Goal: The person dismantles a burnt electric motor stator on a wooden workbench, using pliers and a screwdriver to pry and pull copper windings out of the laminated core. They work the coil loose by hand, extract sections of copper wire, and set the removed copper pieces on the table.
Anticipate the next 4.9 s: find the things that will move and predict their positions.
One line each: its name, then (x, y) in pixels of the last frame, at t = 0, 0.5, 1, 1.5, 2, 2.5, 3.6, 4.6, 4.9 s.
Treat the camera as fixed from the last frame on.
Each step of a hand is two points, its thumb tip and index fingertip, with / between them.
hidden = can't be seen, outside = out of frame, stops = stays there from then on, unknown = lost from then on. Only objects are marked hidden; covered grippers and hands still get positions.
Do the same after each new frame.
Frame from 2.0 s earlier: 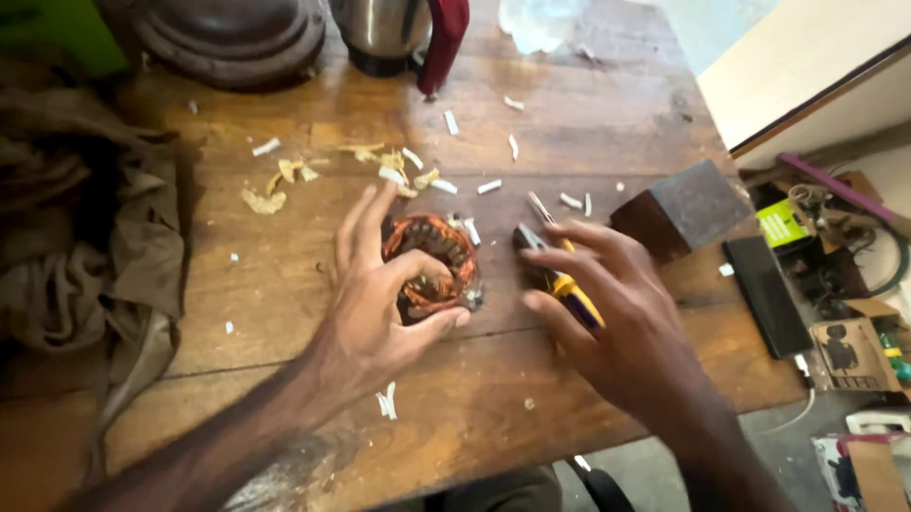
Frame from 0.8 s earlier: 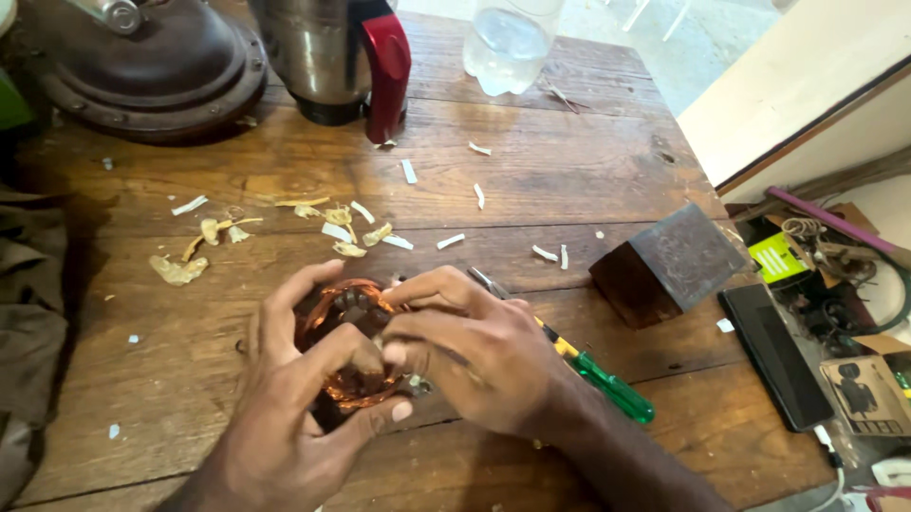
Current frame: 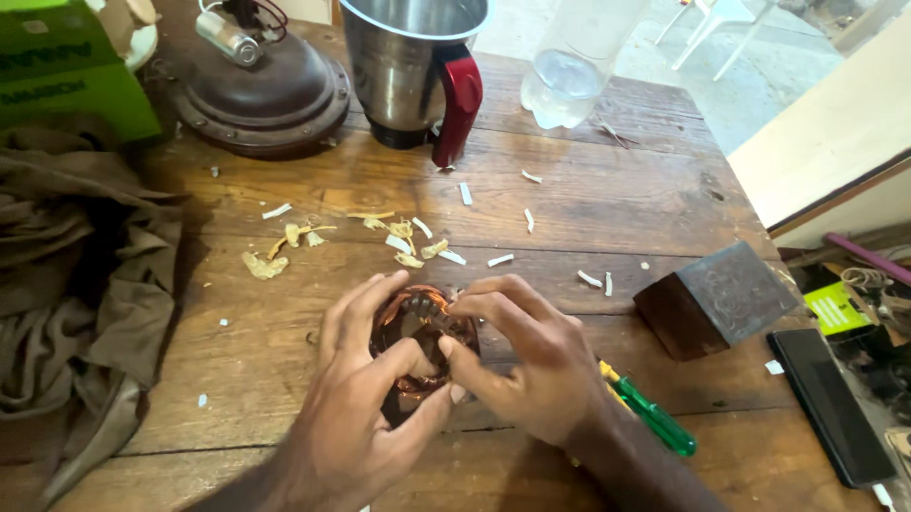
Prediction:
motor stator with copper windings: (423, 346) (428, 346) (426, 350) (431, 351) (439, 358) (438, 358) (441, 361) (438, 266) (406, 323)
left hand: (449, 397)/(430, 355) (439, 394)/(423, 381) (445, 402)/(441, 350) (445, 403)/(452, 344) (444, 424)/(433, 328) (453, 432)/(438, 380) (455, 451)/(428, 311) (453, 224)/(384, 269) (445, 259)/(362, 307)
right hand: (446, 350)/(454, 305) (472, 331)/(462, 303) (494, 326)/(478, 308) (494, 344)/(484, 292) (481, 334)/(483, 293) (471, 333)/(474, 314) (503, 326)/(500, 316) (514, 267)/(525, 236) (520, 260)/(537, 226)

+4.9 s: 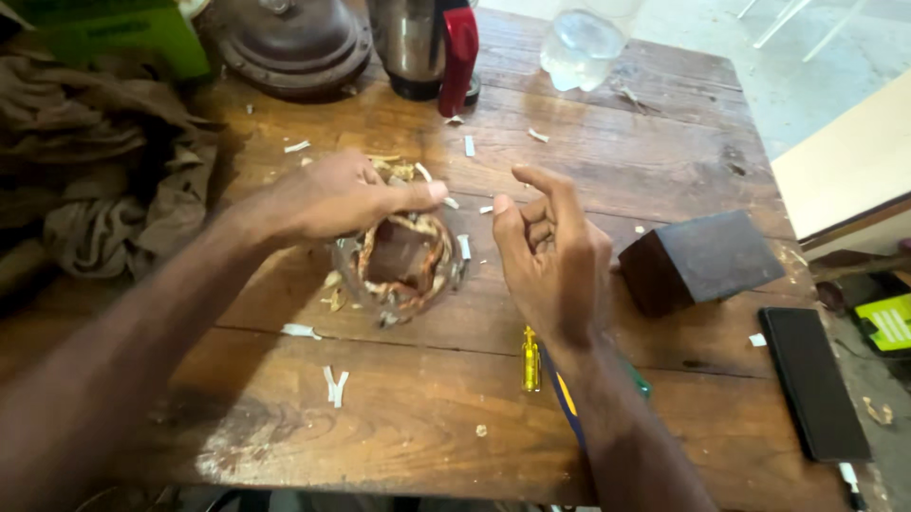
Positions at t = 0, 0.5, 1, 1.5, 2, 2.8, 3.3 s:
motor stator with copper windings: (400, 256) (406, 274) (413, 272) (419, 278) (425, 272) (431, 274) (438, 277)
green-handled screwdriver: (631, 374) (631, 374) (631, 374) (631, 374) (586, 312) (563, 384) (532, 342)
left hand: (438, 201)/(364, 240) (454, 225)/(426, 223) (450, 226)/(444, 208) (433, 350)/(442, 214) (442, 335)/(448, 194) (453, 334)/(455, 200) (456, 334)/(459, 204)
right hand: (502, 204)/(521, 173) (504, 199)/(520, 172) (501, 201)/(513, 174) (569, 187)/(592, 161) (608, 346)/(628, 319) (578, 437)/(584, 373) (590, 429)/(549, 348)

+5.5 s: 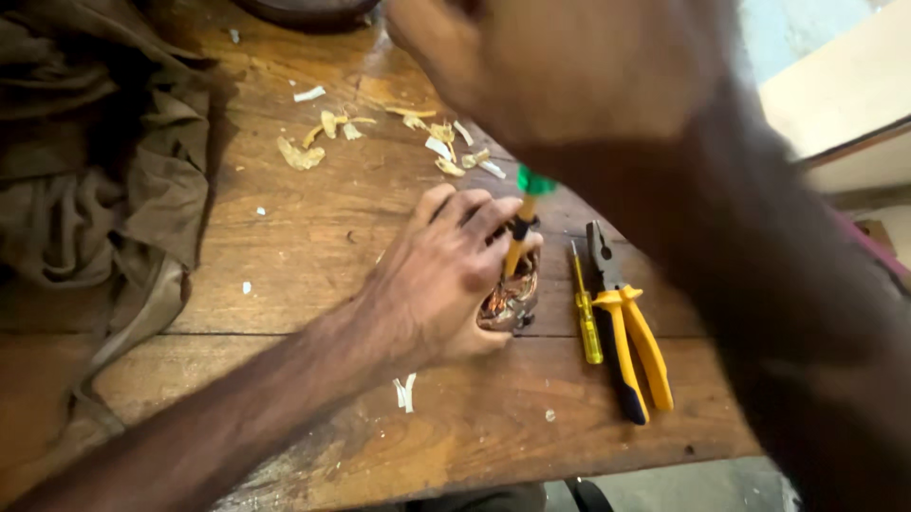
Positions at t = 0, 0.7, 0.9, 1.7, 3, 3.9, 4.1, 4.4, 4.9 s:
motor stator with copper windings: (507, 287) (495, 262) (495, 267) (481, 247) (481, 253) (485, 258) (488, 257) (489, 261) (479, 317)
green-handled screwdriver: (531, 199) (609, 357) (559, 409) (547, 369) (554, 332) (569, 322) (523, 303) (575, 326) (455, 203)
left hand: (503, 335)/(527, 234) (509, 328)/(512, 221) (506, 328)/(511, 224) (495, 313)/(465, 178) (487, 314)/(471, 181) (489, 325)/(478, 189) (491, 320)/(476, 186) (493, 323)/(479, 186) (497, 331)/(510, 221)
right hand: (396, 13)/(475, 43) (742, 404)/(712, 406) (580, 473)/(577, 452) (547, 387)/(564, 354) (552, 351)/(544, 307) (575, 328)/(551, 303) (548, 358)/(536, 297) (595, 380)/(580, 317) (392, 165)/(398, 165)

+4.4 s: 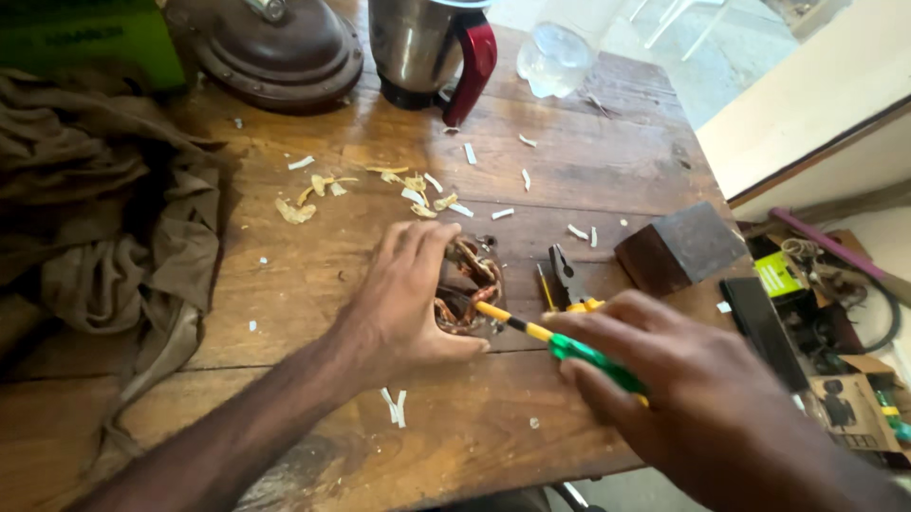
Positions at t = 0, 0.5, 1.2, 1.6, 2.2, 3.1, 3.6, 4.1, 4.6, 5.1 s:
motor stator with copper windings: (467, 289) (461, 339) (466, 295) (464, 293) (474, 291) (464, 288) (464, 287) (470, 285) (467, 287) (462, 286)
green-handled screwdriver: (545, 336) (422, 233) (541, 344) (535, 366) (529, 383) (522, 374) (520, 361) (517, 333) (546, 382) (603, 272)
left hand: (476, 345)/(451, 225) (480, 351)/(479, 251) (480, 352)/(455, 235) (485, 351)/(456, 230) (484, 348)/(453, 232) (481, 344)/(450, 229) (482, 345)/(448, 224) (503, 343)/(446, 220) (481, 347)/(454, 226) (480, 351)/(457, 225)
right hand: (567, 381)/(549, 327) (367, 206)/(374, 208) (598, 408)/(596, 418) (565, 418)/(552, 408) (549, 446)/(524, 411) (524, 434)/(514, 402) (526, 403)/(511, 377) (542, 393)/(527, 398) (585, 425)/(565, 400) (612, 312)/(623, 291)

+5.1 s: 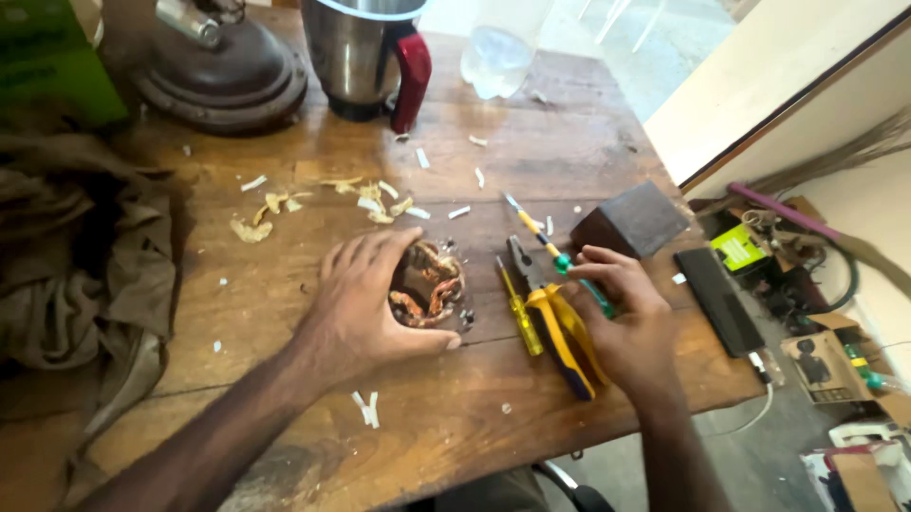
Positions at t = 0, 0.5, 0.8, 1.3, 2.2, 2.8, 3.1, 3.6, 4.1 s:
motor stator with copper windings: (426, 286) (430, 289) (434, 289) (440, 301) (440, 304) (437, 292) (436, 283) (425, 290) (422, 290)
green-handled screwdriver: (558, 257) (531, 260) stops
yellow-handled pliers: (545, 302) (547, 299) (568, 289) (544, 368) (541, 370) (530, 327) (524, 298) (520, 307) (517, 307)
left hand: (450, 347)/(415, 228) (456, 344)/(412, 237) (460, 347)/(415, 234) (460, 358)/(421, 243) (462, 358)/(435, 248) (451, 351)/(417, 235) (445, 336)/(421, 227) (438, 340)/(415, 233) (434, 338)/(409, 229)
right hand: (573, 295)/(580, 274) (548, 358)/(570, 326) (585, 337)/(596, 338) (570, 421)/(565, 417) (558, 415)/(553, 413) (537, 368)/(548, 342) (531, 316)/(546, 277) (531, 307)/(545, 280) (522, 308)/(546, 291)

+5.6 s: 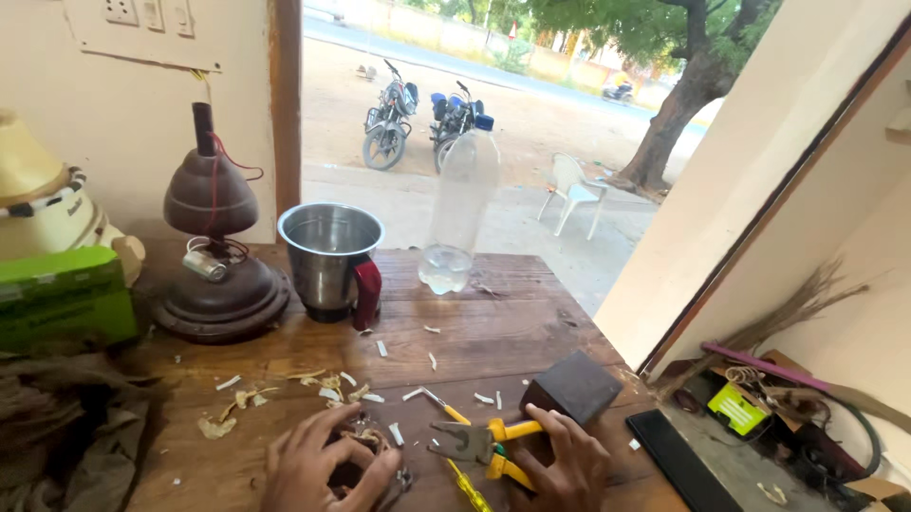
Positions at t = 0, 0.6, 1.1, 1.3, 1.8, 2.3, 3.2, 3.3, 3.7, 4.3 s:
motor stator with copper windings: (364, 462) (393, 470) (393, 497) (388, 486) (383, 490) (375, 488) (378, 486) (375, 486) (375, 494) (377, 504)
yellow-handled pliers: (497, 447) (490, 454) (487, 465) (485, 472) (415, 427) (416, 429) (413, 427) (413, 427) (415, 422) (549, 392)
left hand: (384, 465)/(371, 459) (394, 479)/(380, 475) (398, 497)/(393, 483) (398, 501)/(393, 486) (401, 509)/(396, 488) (394, 510)/(390, 490) (402, 487)/(396, 481) (408, 490)/(400, 484) (404, 493)/(412, 463) outside/(400, 442)
right hand: (508, 479)/(504, 442) (496, 479)/(499, 450) (496, 496)/(497, 461) (488, 499)/(496, 470) (401, 464)/(410, 438) (403, 464)/(407, 442) (402, 483)/(407, 444) (408, 484)/(411, 443) (414, 479)/(414, 445) (498, 415)/(519, 403)

